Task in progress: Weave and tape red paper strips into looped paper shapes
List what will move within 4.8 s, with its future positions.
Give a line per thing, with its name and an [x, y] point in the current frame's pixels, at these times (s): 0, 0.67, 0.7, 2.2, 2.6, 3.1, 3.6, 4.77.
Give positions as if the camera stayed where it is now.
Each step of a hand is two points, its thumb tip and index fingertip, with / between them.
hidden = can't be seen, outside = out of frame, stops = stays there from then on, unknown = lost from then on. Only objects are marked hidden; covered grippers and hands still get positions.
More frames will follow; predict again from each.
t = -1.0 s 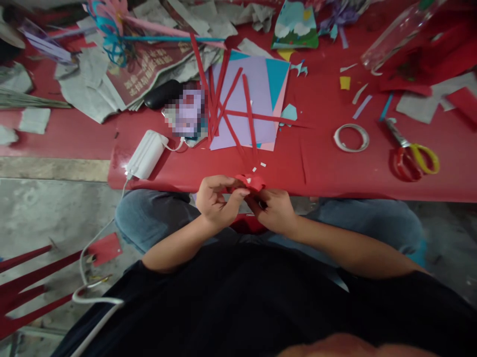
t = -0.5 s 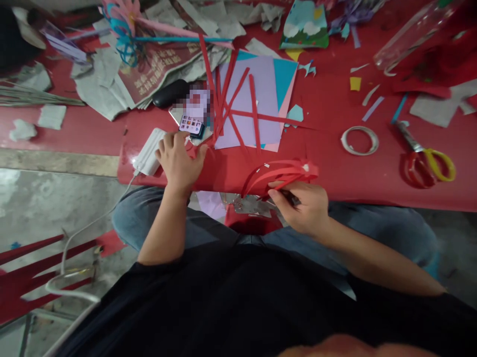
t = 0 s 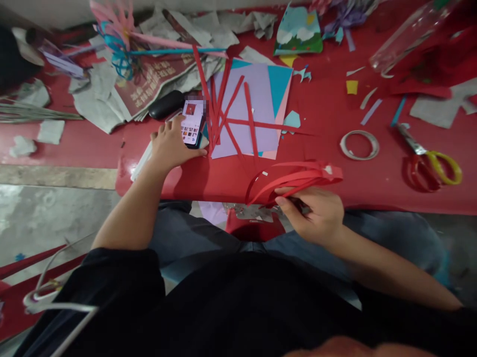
looped red paper strip bundle: [298, 178] [318, 165] [317, 164] [217, 186] [217, 184] [214, 174] [219, 179] [229, 179]
single red paper strip: [232, 101] [232, 101] [232, 101] [232, 101] [232, 101] [232, 101] [232, 101] [252, 111]
right hand: [278, 197]/[278, 200] [288, 185]/[286, 184] [287, 185]/[285, 184] [262, 174]/[260, 178] [235, 92]/[248, 74] [226, 87]/[235, 84] [214, 155]/[216, 139] [222, 114]/[262, 125]

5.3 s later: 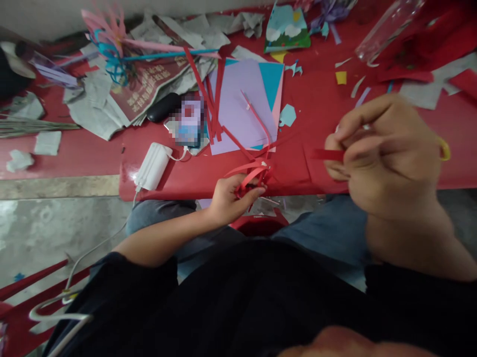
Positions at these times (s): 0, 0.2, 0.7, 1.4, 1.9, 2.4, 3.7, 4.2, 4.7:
looped red paper strip bundle: [252, 177] [256, 175] [264, 184] [265, 191] [266, 193] [268, 193] [265, 185] [264, 179] [257, 157]
single red paper strip: [332, 156] [314, 162] [302, 186] [304, 197] [304, 198] [318, 189] [289, 182] [286, 177] hidden
left hand: [265, 189]/[260, 186] [268, 188]/[265, 188] [268, 195]/[265, 193] [267, 202]/[265, 197] [266, 202]/[265, 198] [270, 201]/[268, 199] [272, 203]/[268, 199] [264, 192]/[259, 191] [253, 176]/[248, 173]
right hand: [347, 146]/[328, 142] [309, 163]/[317, 163] [298, 194]/[292, 172] [297, 198]/[287, 189] [298, 202]/[288, 196] [298, 209]/[287, 172] [291, 189]/[282, 190] [287, 197]/[285, 189] unknown

